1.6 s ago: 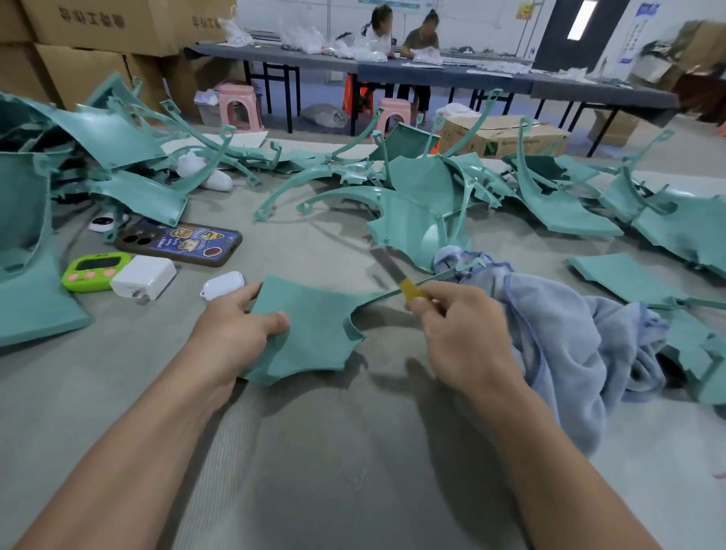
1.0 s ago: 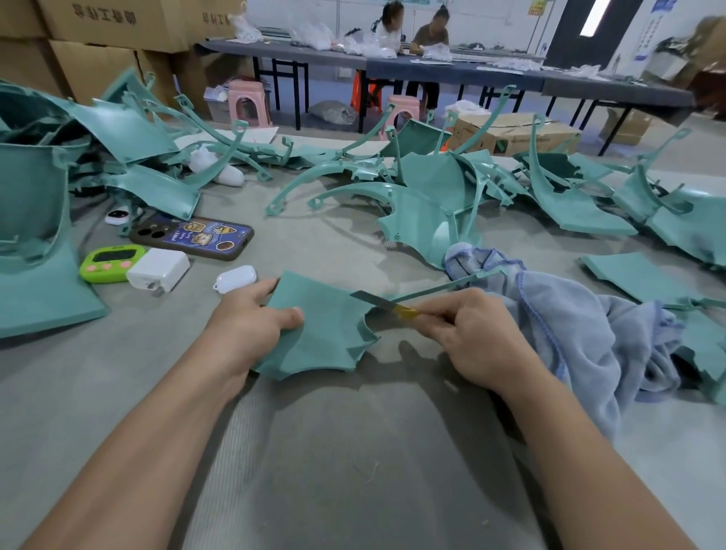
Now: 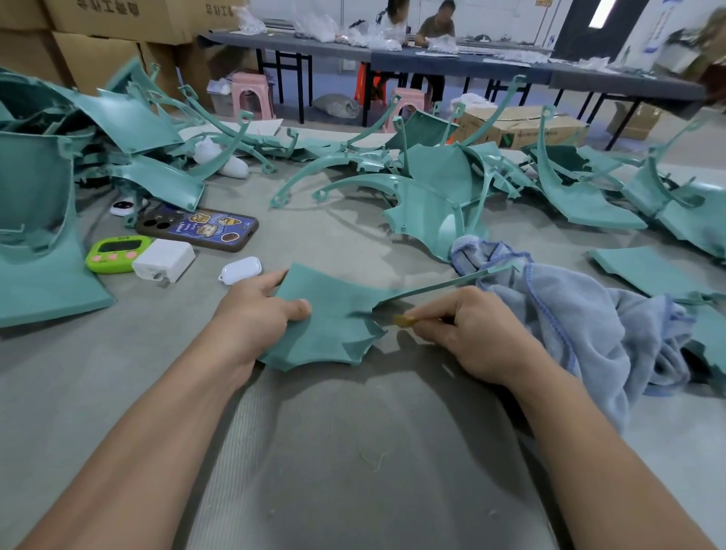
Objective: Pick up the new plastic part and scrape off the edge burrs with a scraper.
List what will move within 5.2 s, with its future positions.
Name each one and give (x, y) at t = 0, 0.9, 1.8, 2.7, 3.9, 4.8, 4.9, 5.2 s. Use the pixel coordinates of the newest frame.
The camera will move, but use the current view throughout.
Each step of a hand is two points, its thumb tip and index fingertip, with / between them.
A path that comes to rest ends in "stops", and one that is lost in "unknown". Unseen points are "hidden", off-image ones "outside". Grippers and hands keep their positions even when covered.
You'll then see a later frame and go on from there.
teal plastic part with curved arm: (329, 316) (330, 317) (313, 300) (309, 290) (314, 289) (355, 304) (364, 292) (380, 305)
yellow-handled scraper blade: (400, 321) (400, 324) (426, 288) (387, 310) (396, 301) (418, 274) (425, 272) (445, 260)
left hand: (309, 306)/(314, 276) (311, 306)/(313, 279) (292, 291)/(288, 280) (286, 283)/(285, 274) (290, 285)/(292, 278) (321, 279)/(314, 236) (301, 273)/(318, 232) (307, 320)/(350, 264)
right hand: (412, 323)/(395, 318) (413, 331)/(392, 326) (432, 298)/(418, 294) (398, 318)/(388, 321) (402, 313)/(394, 311) (407, 293)/(399, 289) (414, 291)/(408, 287) (434, 280)/(427, 273)

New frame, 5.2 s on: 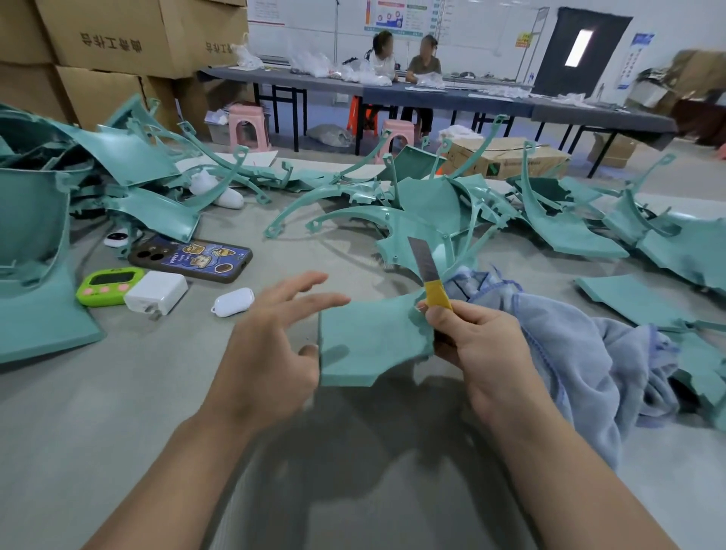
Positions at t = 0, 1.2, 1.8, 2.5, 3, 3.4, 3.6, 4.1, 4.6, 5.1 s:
teal plastic part with curved arm: (372, 337) (338, 310) (343, 314) (350, 312) (350, 310) (359, 313) (352, 309) (360, 312) (378, 306) (368, 315)
yellow-handled scraper blade: (436, 293) (389, 309) (415, 299) (429, 295) (398, 305) (405, 297) (366, 309) (398, 297) (346, 327) (435, 288)
left hand: (299, 354)/(342, 297) (327, 317)/(329, 306) (337, 322)/(334, 289) (338, 317)/(333, 295) (341, 316)/(340, 297) (353, 319)/(347, 315) (356, 319)/(349, 325) (352, 320)/(344, 323) (348, 328)/(337, 350) (350, 322)/(341, 322)
right hand: (425, 312)/(418, 305) (391, 323)/(415, 355) (413, 315)/(432, 344) (430, 310)/(453, 345) (401, 323)/(425, 358) (405, 310)/(421, 349) (366, 321)/(392, 354) (399, 313)/(423, 352) (354, 342)/(391, 378) (436, 302)/(456, 342)

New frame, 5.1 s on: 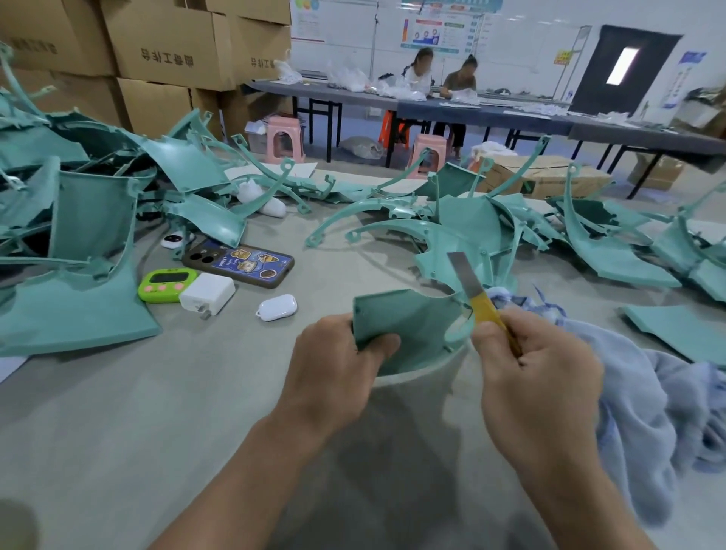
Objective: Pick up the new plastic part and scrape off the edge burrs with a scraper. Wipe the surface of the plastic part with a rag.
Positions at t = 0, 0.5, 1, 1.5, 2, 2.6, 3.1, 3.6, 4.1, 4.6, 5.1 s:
teal plastic part with curved arm: (411, 329) (404, 280) (265, 190) (378, 306) (384, 309) (398, 305) (405, 304) (387, 359) (397, 328) (375, 314) (363, 328)
yellow-handled scraper blade: (483, 307) (477, 286) (509, 289) (438, 323) (424, 322) (476, 324) (495, 303) (477, 324) (459, 345) (442, 365) (442, 365)
light blue rag: (635, 397) (635, 397) (635, 397) (635, 397) (635, 397) (635, 397) (635, 397) (635, 397) (635, 397) (584, 345) (560, 390)
left hand: (393, 334)/(382, 334) (375, 320)/(382, 300) (306, 249)/(298, 212) (358, 318)/(367, 304) (360, 325)/(361, 318) (364, 326)/(367, 323) (368, 321)/(377, 302) (370, 357)/(378, 340) (377, 327)/(398, 312) (354, 323)/(366, 303) (361, 346)/(390, 317)
right hand: (484, 321)/(503, 363) (463, 299)/(449, 302) (495, 309)/(475, 313) (434, 335)/(420, 352) (417, 334)/(403, 340) (470, 337)/(456, 350) (483, 321)/(465, 334) (461, 322)/(445, 366) (420, 348)/(417, 352) (561, 306)/(554, 302) (395, 299)/(401, 271)

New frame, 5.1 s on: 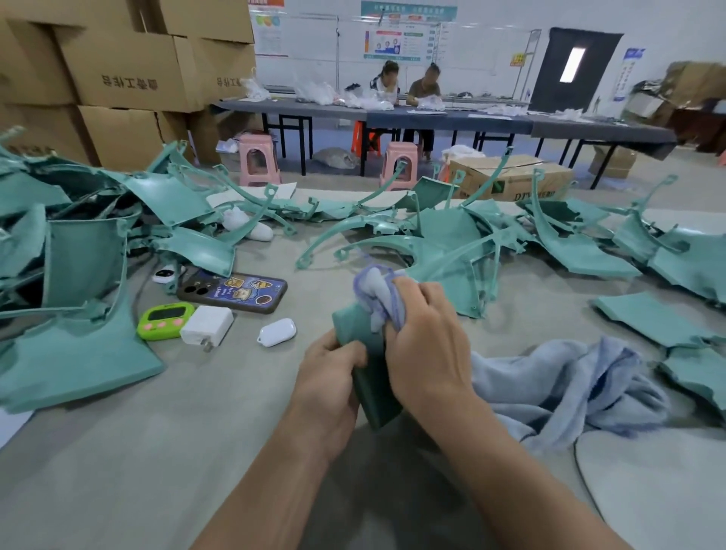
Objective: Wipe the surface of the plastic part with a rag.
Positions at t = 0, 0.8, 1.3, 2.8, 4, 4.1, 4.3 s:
teal plastic part with curved arm: (365, 346) (355, 336) (350, 358) (300, 358) (382, 373) (380, 377) (387, 386)
light blue rag: (544, 386) (535, 347) (485, 388) (508, 420) (513, 401) stops
left hand: (364, 363)/(389, 334) (323, 342)/(328, 325) (338, 308)/(368, 307) (292, 319)/(315, 288) (333, 319)/(334, 299) (319, 315)/(331, 299) (316, 313)/(333, 310)
right hand: (390, 316)/(394, 289) (533, 266)/(544, 272) (370, 297)/(367, 277) (357, 398)/(349, 395) (390, 351)/(379, 366) (394, 339)/(390, 368) (403, 331)/(427, 385)

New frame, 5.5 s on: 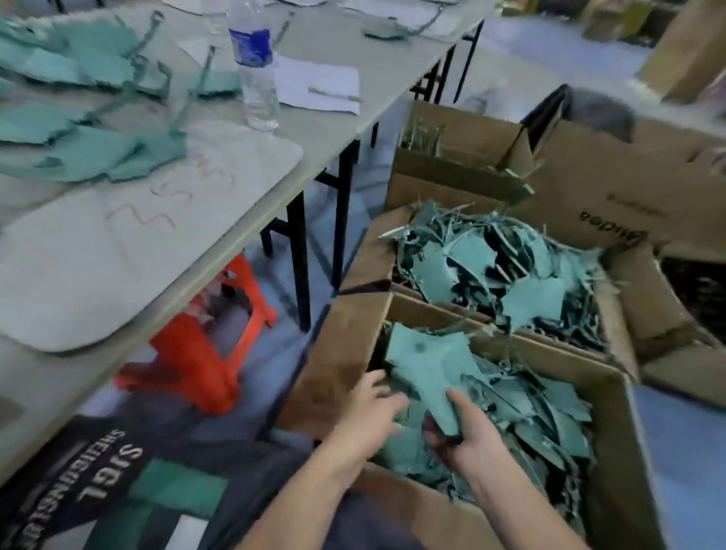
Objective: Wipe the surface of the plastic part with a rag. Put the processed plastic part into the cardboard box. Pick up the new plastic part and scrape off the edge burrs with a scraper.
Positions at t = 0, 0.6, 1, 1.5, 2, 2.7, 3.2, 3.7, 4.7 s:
teal plastic part with curved arm: (431, 365) (448, 377) hidden hidden hidden hidden hidden hidden hidden
left hand: (409, 397)/(394, 374) (297, 315)/(302, 302) outside outside outside outside outside outside outside
right hand: (441, 389)/(426, 397) (285, 314)/(266, 315) outside outside outside outside outside outside outside

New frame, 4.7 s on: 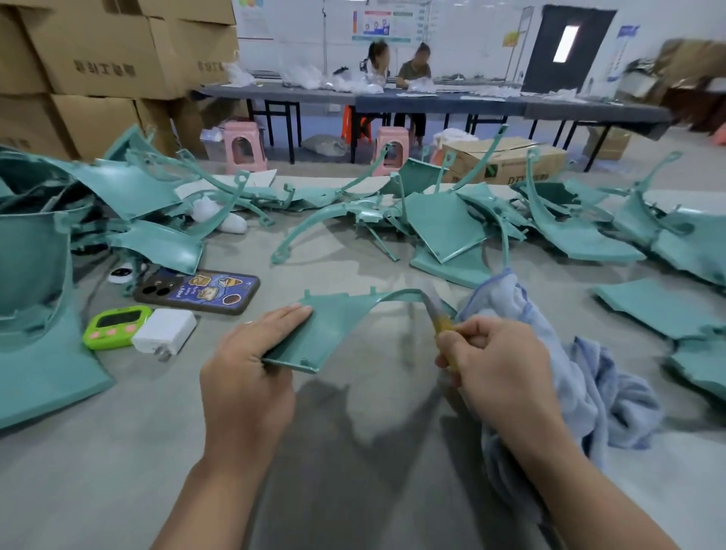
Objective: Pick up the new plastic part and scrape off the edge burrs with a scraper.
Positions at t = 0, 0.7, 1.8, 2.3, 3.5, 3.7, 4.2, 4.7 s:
yellow-handled scraper blade: (442, 324) (464, 314) (409, 336) (415, 342) (420, 335) (463, 313) (407, 343) (406, 358)
teal plastic part with curved arm: (320, 327) (283, 328) (312, 364) (320, 372) (323, 372) (322, 371) (327, 363) (326, 365)
left hand: (281, 351)/(308, 303) (275, 343)/(282, 301) (303, 376)/(300, 355) (306, 385)/(307, 361) (307, 381)/(306, 358) stops
right hand: (442, 333)/(439, 350) (466, 316)/(469, 343) (418, 343)/(430, 356) (425, 343)/(440, 363) (425, 340)/(439, 357) (469, 317)/(474, 335) (415, 349)/(432, 361) (417, 360)/(433, 370)

